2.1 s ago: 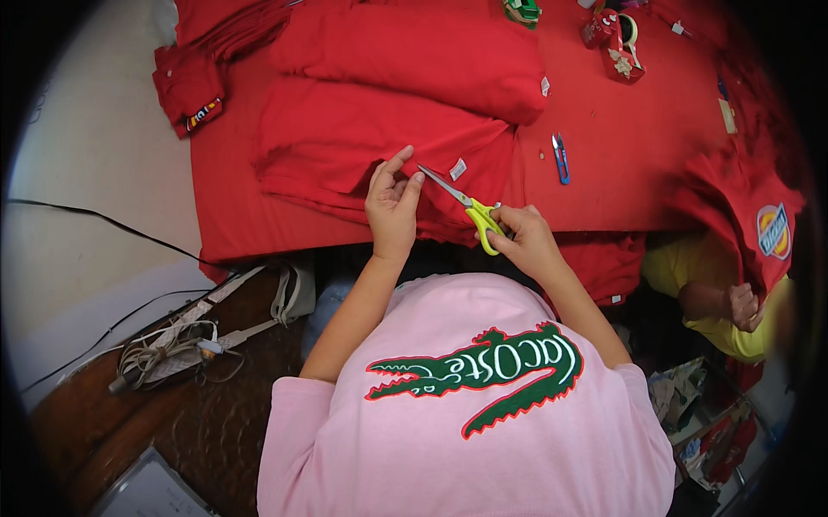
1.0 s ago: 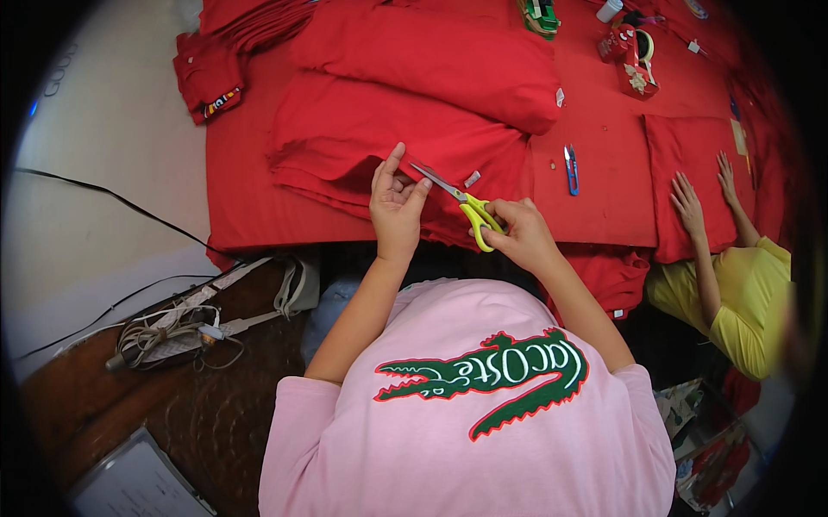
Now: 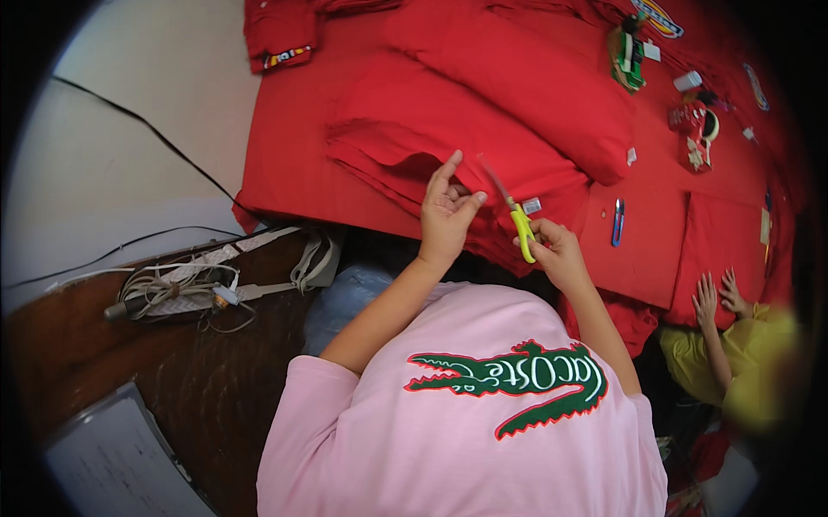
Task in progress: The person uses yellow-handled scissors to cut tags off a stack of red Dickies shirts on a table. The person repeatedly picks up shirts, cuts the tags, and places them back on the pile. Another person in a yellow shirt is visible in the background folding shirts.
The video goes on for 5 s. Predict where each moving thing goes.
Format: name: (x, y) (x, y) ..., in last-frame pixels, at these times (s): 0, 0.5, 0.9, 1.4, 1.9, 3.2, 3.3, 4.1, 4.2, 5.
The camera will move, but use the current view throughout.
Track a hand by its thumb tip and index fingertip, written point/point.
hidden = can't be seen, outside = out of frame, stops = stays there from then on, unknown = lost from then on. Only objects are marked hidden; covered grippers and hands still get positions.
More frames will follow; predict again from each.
yellow-handled scissors: (515, 211) (558, 189) (572, 219) (622, 182) (492, 218) (579, 224) (575, 224) (540, 244) stops
red T-shirt: (453, 137) (455, 156) (446, 154) (455, 151) (460, 146) (512, 78) stops
red T-shirt: hidden hidden hidden hidden hidden (465, 164) (464, 163) (471, 150) (474, 151) (478, 147)
left hand: (485, 198)/(457, 152) (411, 154)/(400, 136) (373, 144)/(304, 117) (313, 140)/(300, 125) (324, 146)/(317, 138) (498, 238)/(500, 232) (500, 236)/(500, 232) (500, 196)/(499, 162) (503, 201)/(500, 165) (515, 204)/(506, 164)
right hand: (522, 238)/(523, 235) (530, 227)/(539, 213) (559, 244)/(570, 238) (590, 218)/(590, 206) (513, 240)/(522, 215) (578, 253)/(579, 244) (575, 253)/(576, 244) (539, 273)/(554, 264) stops

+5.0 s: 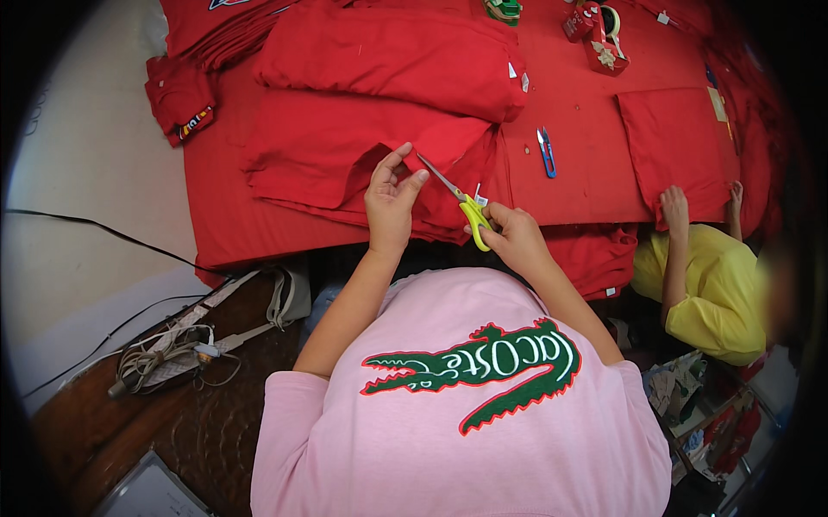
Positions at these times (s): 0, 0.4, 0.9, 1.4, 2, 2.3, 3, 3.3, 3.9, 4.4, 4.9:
yellow-handled scissors: (467, 204) (460, 193) (459, 194) (455, 190) (447, 188) (441, 187) (423, 186) (429, 183) (430, 173) (371, 185) (356, 185)
red T-shirt: (369, 137) (368, 135) (366, 135) (364, 136) (362, 134) (362, 127) (361, 131) (352, 133) (352, 146) (336, 143) (327, 142)
left hand: (424, 176)/(402, 141) (430, 182)/(405, 139) (418, 172)/(393, 136) (411, 174)/(387, 139) (409, 177)/(381, 139) (400, 175)/(370, 140) (387, 180)/(345, 149) (390, 186)/(345, 154) (338, 182)/(313, 169) (321, 192)/(297, 169) (314, 194)/(276, 171)
right hand: (481, 229)/(485, 222) (475, 219)/(482, 210) (472, 219)/(481, 210) (472, 215)/(478, 204) (464, 214)/(472, 204) (459, 213)/(465, 200) (444, 209)/(452, 196) (446, 202)/(452, 196) (433, 201)/(438, 193) (394, 207)/(401, 183) (378, 202)/(384, 184)

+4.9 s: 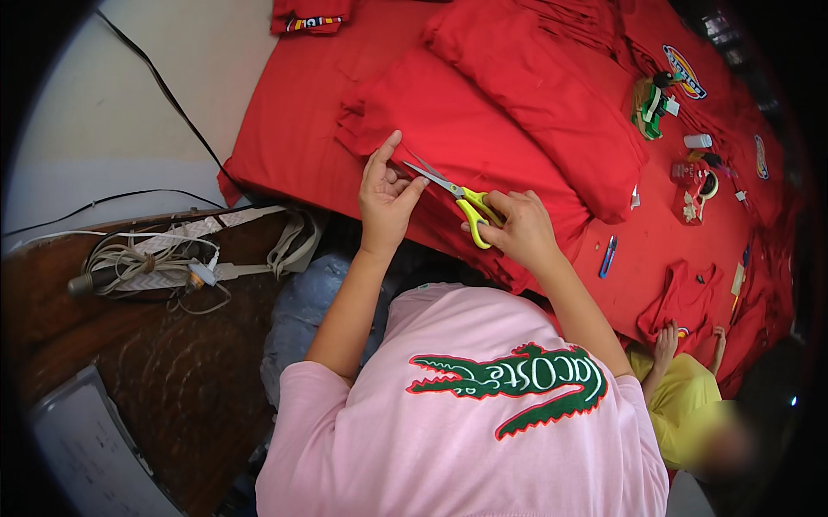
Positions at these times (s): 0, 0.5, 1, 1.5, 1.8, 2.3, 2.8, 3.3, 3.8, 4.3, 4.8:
yellow-handled scissors: (462, 196) (461, 191) (457, 183) (455, 177) (450, 168) (447, 166) (455, 167) (460, 164) (584, 231) (531, 224) (653, 213)
red T-shirt: (466, 142) (468, 138) (470, 131) (473, 125) (473, 124) (470, 123) (473, 126) (481, 129) (469, 144) (475, 156) (525, 150)
left hand: (420, 180)/(396, 134) (418, 168)/(391, 126) (413, 160)/(383, 119) (415, 157)/(385, 114) (421, 155)/(386, 105) (411, 146)/(379, 100) (425, 153)/(366, 95) (438, 168)/(374, 101) (371, 136)/(325, 105) (329, 141)/(325, 138) (360, 12)/(356, 2)
right hand: (475, 225)/(487, 211) (474, 220)/(483, 206) (463, 216)/(478, 201) (465, 209)/(475, 197) (459, 201)/(478, 188) (456, 198)/(475, 185) (462, 197)/(481, 187) (468, 194)/(486, 188) (556, 234)/(572, 234) (531, 248)/(541, 238) (617, 227)/(627, 218)

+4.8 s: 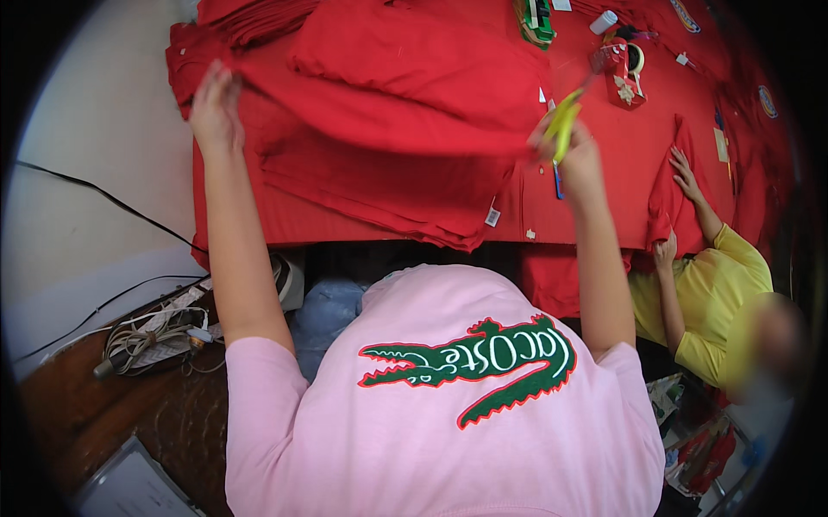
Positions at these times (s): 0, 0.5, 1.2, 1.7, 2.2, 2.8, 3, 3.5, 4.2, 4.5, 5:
yellow-handled scissors: (569, 109) (550, 195) (627, 146) (622, 139) (506, 171) (531, 178) (523, 167) (536, 169) (517, 155) (547, 198) (553, 198)
red T-shirt: (382, 116) (407, 60) stops
red T-shirt: (386, 187) (387, 160) (345, 135) (358, 128) (386, 140) (388, 142) (390, 136) (388, 134) (383, 134) (391, 154) (385, 149)
left hand: (225, 77)/(221, 70) (427, 226)/(437, 214) (377, 164)/(376, 156) (398, 162)/(405, 143) (450, 211)/(459, 188) (369, 158)/(383, 143) (436, 192)/(454, 173) (423, 163)/(412, 137) (456, 194)/(444, 152) (298, 153)/(292, 146) (301, 160)/(235, 146)
right hand: (538, 140)/(546, 127) (533, 209)/(532, 209) (726, 326)/(568, 139) (720, 219)/(586, 102) (471, 174)/(479, 181) (492, 195)/(499, 192) (485, 180)/(491, 182) (501, 177)/(497, 180) (464, 173)/(481, 158) (508, 221)/(521, 204) (521, 216)/(534, 207)

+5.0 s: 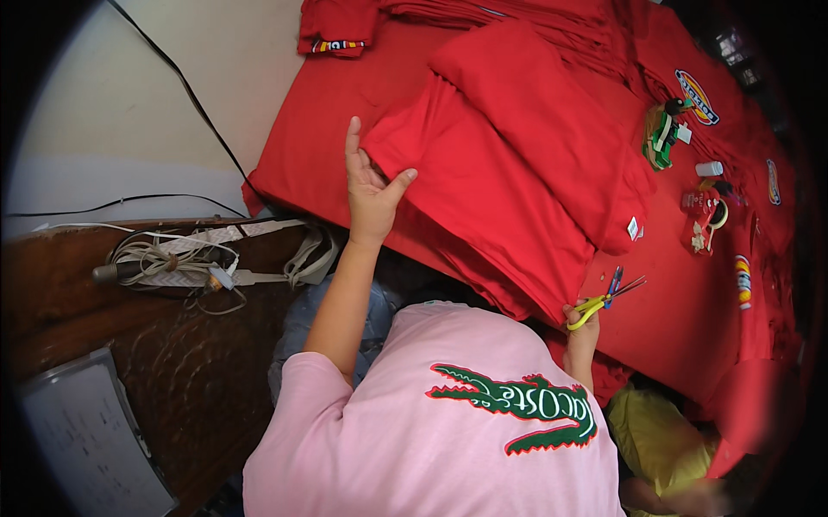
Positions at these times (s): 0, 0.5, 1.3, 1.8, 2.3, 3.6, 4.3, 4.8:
yellow-handled scissors: (599, 302) (599, 304) (501, 184) (491, 182) (597, 233) (569, 270) (607, 275) (555, 295)
red T-shirt: (486, 194) (490, 195) (481, 202) (476, 204) (489, 189) (547, 127) stops
red T-shirt: hidden hidden hidden hidden hidden (485, 198) (512, 206) (510, 196)
left hand: (416, 170)/(356, 118) (421, 171)/(385, 119) (444, 153)/(431, 132) (437, 154)/(423, 134) (383, 153)/(377, 140) (494, 267)/(493, 264) (532, 267)/(545, 253) (535, 267)/(539, 228)
right hand: (566, 306)/(579, 302) (566, 308)/(580, 302) (519, 209)/(530, 200) (510, 207)/(518, 202) (564, 244)/(585, 260) (539, 290)/(548, 286) (568, 288)/(574, 279) (543, 320)/(567, 320)

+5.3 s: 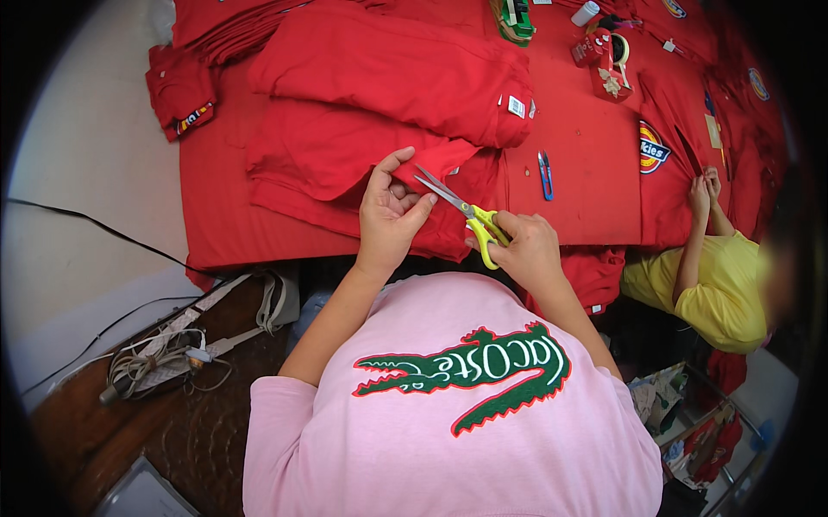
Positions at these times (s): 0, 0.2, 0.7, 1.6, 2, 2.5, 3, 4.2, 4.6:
yellow-handled scissors: (472, 216) (487, 209) (465, 211) (452, 217) (442, 208) (432, 207) (428, 207) (403, 196) (393, 188)
red T-shirt: (362, 150) (360, 148) (362, 147) (361, 145) (361, 140) (359, 143) (360, 146) (336, 142) (335, 138)
left hand: (434, 200)/(411, 149) (434, 201)/(411, 149) (417, 193)/(394, 150) (405, 195)/(374, 150) (409, 202)/(371, 151) (395, 201)/(355, 153) (382, 197)/(343, 158) (360, 190)/(320, 149) (352, 184)/(317, 149)
right hand: (475, 243)/(503, 237) (488, 236)/(505, 232) (480, 245)/(488, 226) (467, 248)/(474, 231) (460, 239)/(468, 219) (449, 238)/(460, 219) (446, 231)/(449, 219) (421, 224)/(421, 209) (413, 218)/(420, 201)

